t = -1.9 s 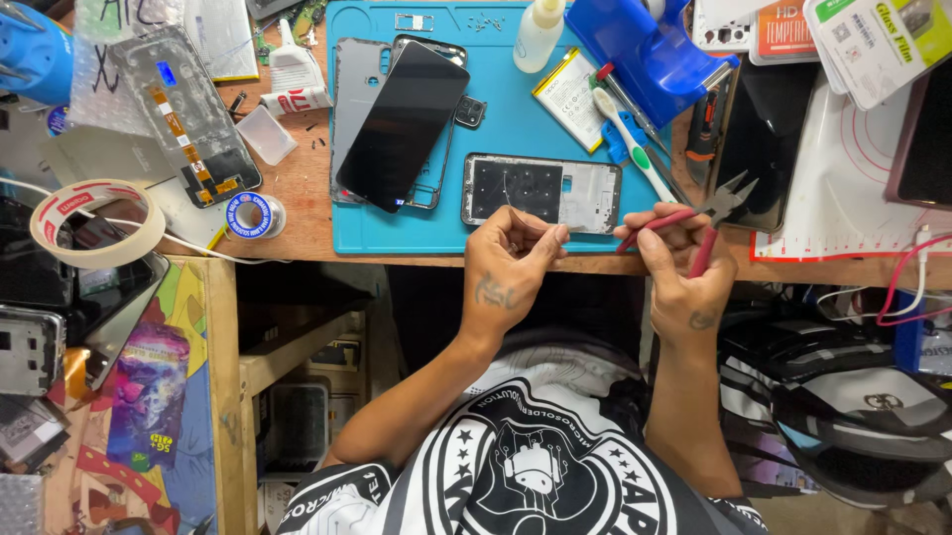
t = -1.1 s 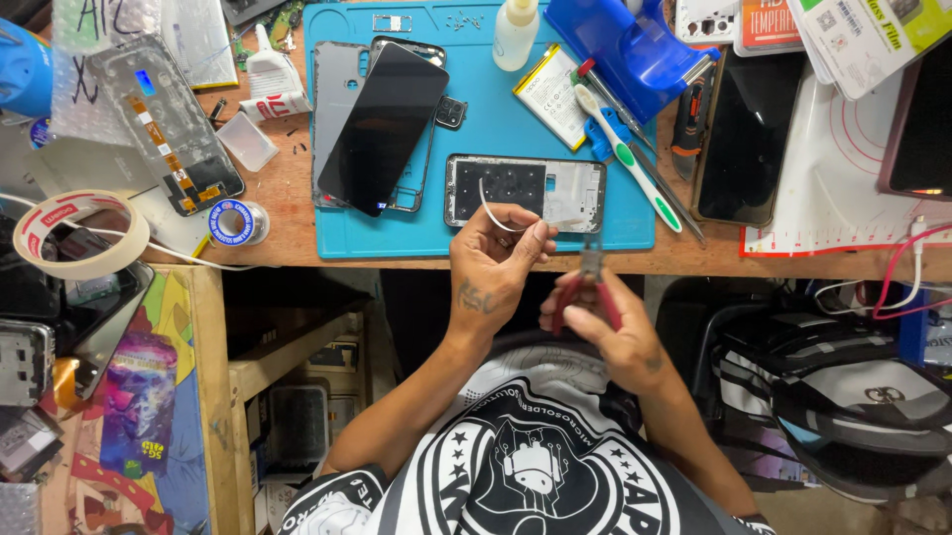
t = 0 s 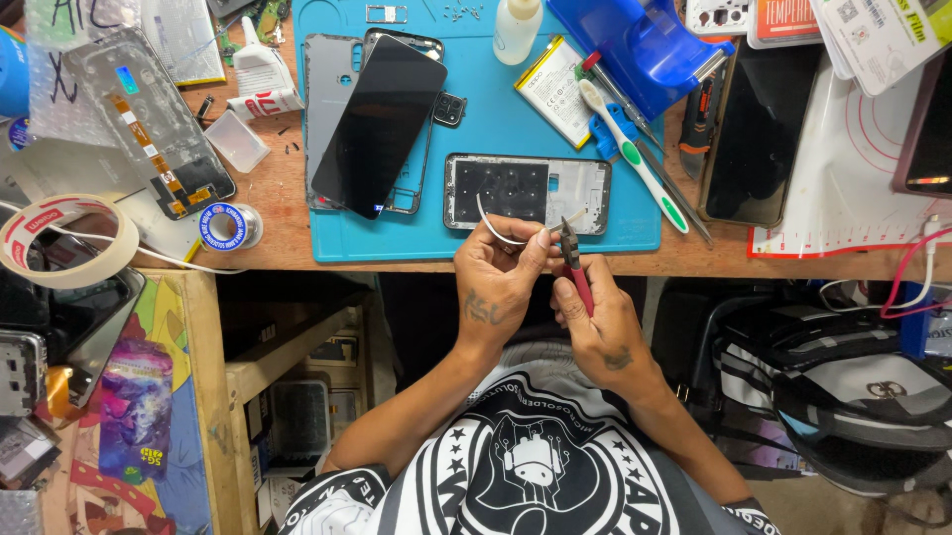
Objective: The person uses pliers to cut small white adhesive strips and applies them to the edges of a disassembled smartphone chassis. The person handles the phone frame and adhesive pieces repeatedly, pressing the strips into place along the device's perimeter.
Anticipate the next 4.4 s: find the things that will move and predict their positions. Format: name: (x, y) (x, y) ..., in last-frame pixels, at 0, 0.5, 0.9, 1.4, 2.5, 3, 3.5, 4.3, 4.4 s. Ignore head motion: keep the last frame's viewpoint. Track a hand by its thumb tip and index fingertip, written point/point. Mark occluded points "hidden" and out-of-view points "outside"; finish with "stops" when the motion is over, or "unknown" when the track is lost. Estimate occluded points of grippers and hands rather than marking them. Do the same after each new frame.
red-handled cutting pliers: (576, 262) (579, 265) (655, 246) (639, 232) (656, 223) (656, 222) (671, 235) (681, 219) (683, 214)
long white adhesive strip: (503, 238) (508, 234) (536, 253) (551, 272) (555, 258) (546, 261) (553, 275) (553, 254) (555, 250)
left hand: (544, 232)/(542, 232) (538, 235)/(537, 227) (541, 261)/(537, 252) (559, 281)/(559, 271) (564, 267)/(556, 255) (560, 270)/(558, 258) (574, 287)/(579, 272) (557, 259)/(560, 234) (554, 254)/(560, 233)
right hand: (557, 280)/(552, 266) (563, 282)/(560, 274) (612, 283)/(614, 249) (606, 278)/(600, 239) (620, 279)/(610, 227) (596, 275)/(613, 226) (589, 294)/(614, 240) (603, 257)/(626, 221) (605, 251)/(631, 214)

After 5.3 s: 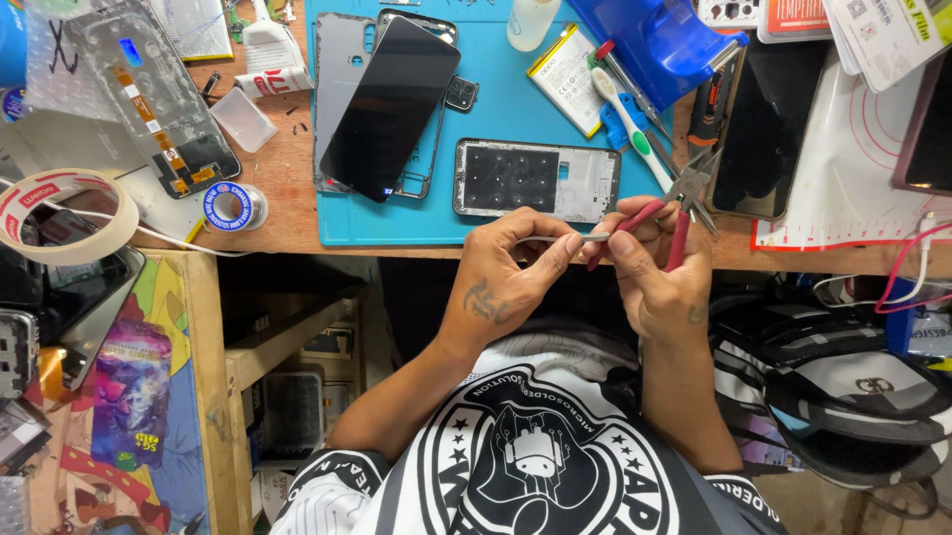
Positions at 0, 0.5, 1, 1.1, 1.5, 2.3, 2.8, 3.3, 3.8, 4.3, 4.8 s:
red-handled cutting pliers: (677, 202) (684, 204) (689, 205) (678, 202) (604, 265) (583, 255) stops
long white adhesive strip: (559, 239) (561, 239) (561, 235) (559, 235) (537, 222) (535, 230) (535, 229) (540, 218) (547, 219) (555, 220) (562, 221)
left hand: (577, 243)/(580, 243) (569, 236)/(570, 239) (569, 235)/(569, 240) (568, 232)/(569, 236) (559, 208)/(564, 218) (563, 215)/(566, 227) (562, 212)/(567, 227) (583, 205)/(579, 199) (586, 192)/(581, 208) (588, 197)/(579, 209) (563, 219)/(555, 229)
right hand: (621, 237)/(628, 205) (613, 230)/(632, 205) (612, 226)/(636, 206) (612, 225)/(628, 201) (581, 297)/(580, 259) (563, 270)/(569, 250) (565, 267)/(567, 250) (567, 268)/(578, 246) (566, 270)/(578, 250) (567, 271)/(579, 247) (576, 268)/(583, 251)

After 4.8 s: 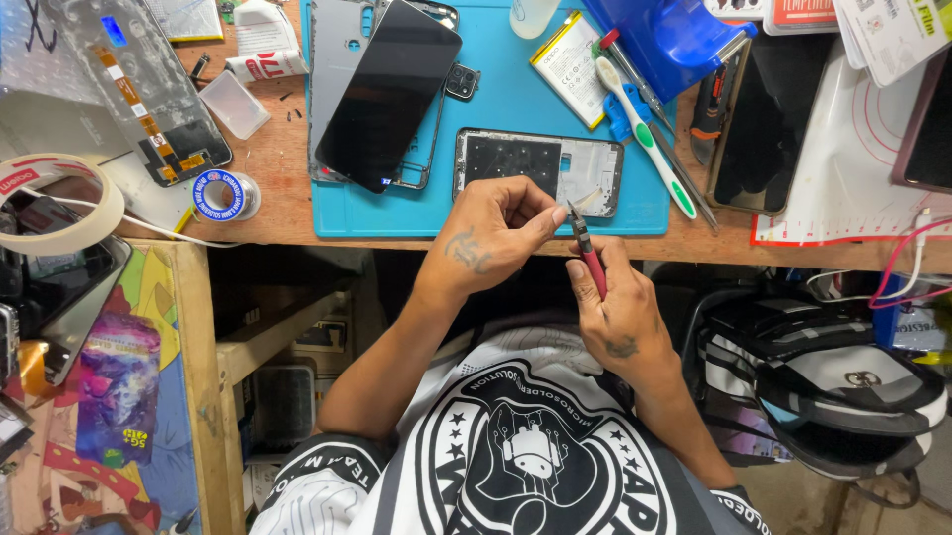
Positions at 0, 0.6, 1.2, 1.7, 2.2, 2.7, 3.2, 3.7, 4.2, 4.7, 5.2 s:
red-handled cutting pliers: (586, 248) (579, 249) (590, 241) (604, 237) (627, 242) (617, 259) (607, 252) (606, 252) (609, 260) stops
long white adhesive strip: (561, 214) (552, 213) (538, 160) (510, 83) stops
short white adhesive piece: hidden hidden hidden hidden (606, 211) (590, 177) (593, 216) stops
left hand: (562, 212)/(552, 223) (554, 210)/(544, 226) (529, 167)/(521, 172) (553, 123)/(563, 114) (588, 217)/(609, 197) (577, 200)/(576, 187) (593, 223)/(597, 173) (589, 226)/(611, 187) (589, 234)/(604, 210) (590, 233)/(582, 227) (589, 222)/(577, 226)
right hand: (573, 262)/(581, 245) (568, 263)/(565, 259) (579, 254)/(568, 253) (615, 250)/(586, 253) (656, 255)/(611, 264) (616, 285)/(590, 249) (607, 270)/(585, 247) (604, 273)/(588, 253) (614, 278)/(588, 264) (624, 281)/(582, 272) (620, 276)/(581, 274)

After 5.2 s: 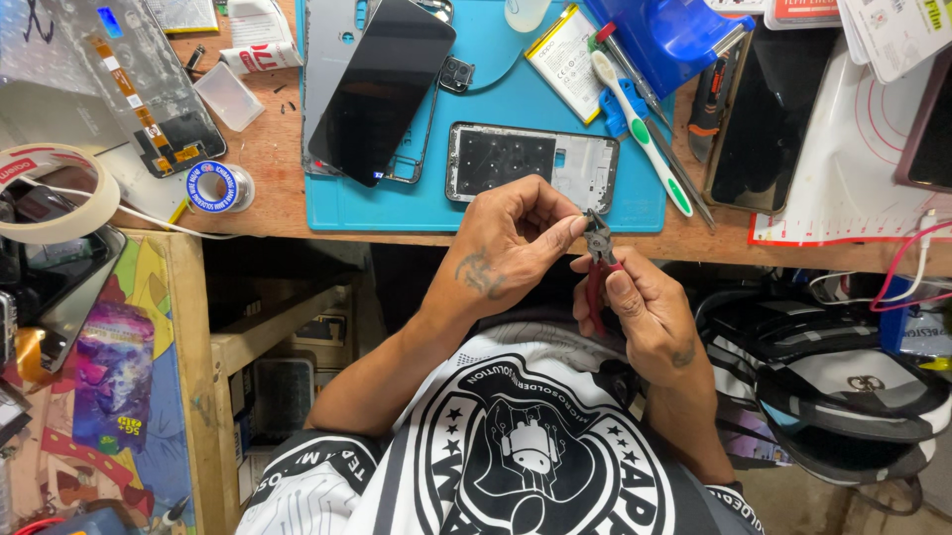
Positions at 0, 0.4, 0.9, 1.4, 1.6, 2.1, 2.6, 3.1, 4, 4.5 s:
red-handled cutting pliers: (601, 260) (601, 256) (600, 255) (608, 265) (608, 267) (654, 246) (657, 208) (654, 189) stops
left hand: (586, 219)/(574, 224) (586, 221)/(575, 225) (582, 218)/(571, 218) (591, 228)/(582, 226) (592, 234)/(585, 228) (582, 219)/(578, 215) (528, 172)/(522, 171) (529, 116)/(521, 118) (560, 254)/(542, 234) (576, 245)/(577, 218)
right hand: (617, 274)/(579, 272) (617, 271)/(581, 274) (609, 266)/(582, 269) (619, 275)/(587, 274) (630, 280)/(591, 279) (672, 269)/(622, 248) (635, 223)/(662, 185) (625, 212)/(637, 189) (588, 284)/(604, 244) (607, 235)/(615, 224)

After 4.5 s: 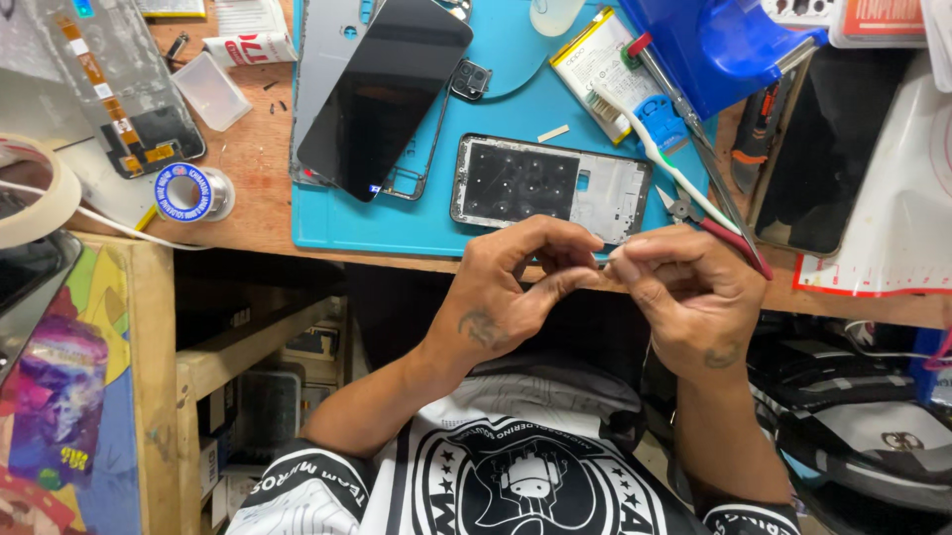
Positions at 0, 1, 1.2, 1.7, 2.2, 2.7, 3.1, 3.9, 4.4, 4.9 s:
short white adhesive piece: (605, 266) (618, 276) (621, 279) (620, 279) (629, 296) (623, 300) (620, 297) (622, 294) (616, 294) (615, 322)
left hand: (593, 276)/(596, 247) (599, 290)/(613, 278) (603, 290)/(614, 279) (607, 286)/(617, 275) (612, 308)/(624, 293) (605, 308)/(616, 295) (604, 308)/(612, 293) (600, 305)/(613, 292) (593, 303)/(602, 300) (601, 319)/(603, 322)
right hand: (626, 266)/(637, 254) (629, 284)/(642, 271) (631, 283)/(643, 272) (624, 288)/(638, 277) (635, 303)/(649, 293) (628, 306)/(641, 297) (627, 302)/(643, 292) (641, 297)/(656, 282) (628, 299)/(640, 288) (616, 326)/(626, 308)

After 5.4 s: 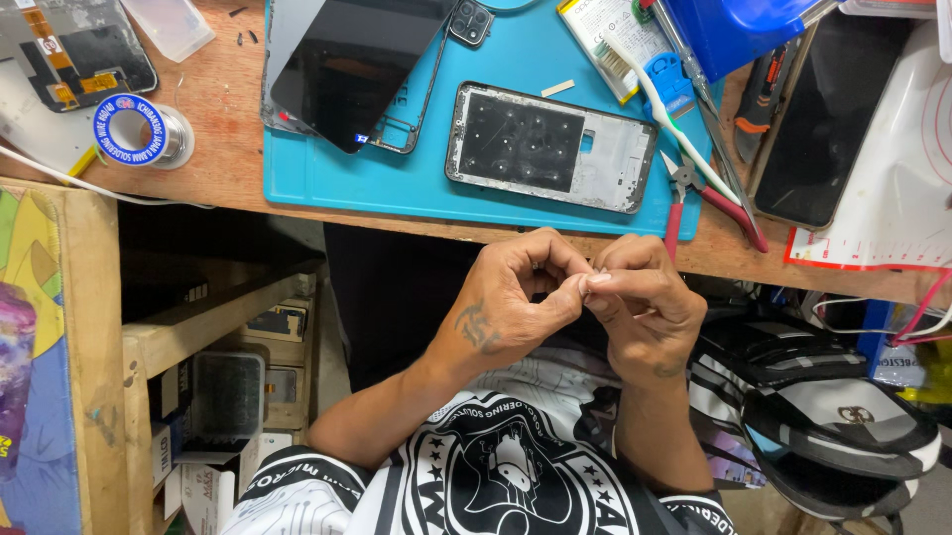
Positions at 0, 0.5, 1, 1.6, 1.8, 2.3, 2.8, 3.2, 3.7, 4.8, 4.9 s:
short white adhesive piece: (589, 282) (589, 294) (590, 292) (456, 231) (477, 227) (528, 218) (579, 208) (588, 209) stops
left hand: (588, 281)/(586, 283) (586, 287)/(586, 289) (576, 293)/(574, 295) (447, 218)/(433, 219) (445, 193)/(419, 198) (557, 228)/(554, 208) (561, 216)/(560, 205) (542, 224)/(571, 201) (537, 222)/(584, 203) (546, 227)/(589, 204) (547, 225)/(590, 202)
right hand: (581, 297)/(596, 281) (586, 300)/(606, 292) (651, 307)/(663, 297) (620, 208)/(612, 201) (610, 209)/(621, 176) (612, 207)/(629, 171) (609, 209)/(626, 173) (605, 206)/(621, 166) (601, 206)/(621, 169) (608, 210)/(631, 174) (609, 208)/(629, 171)

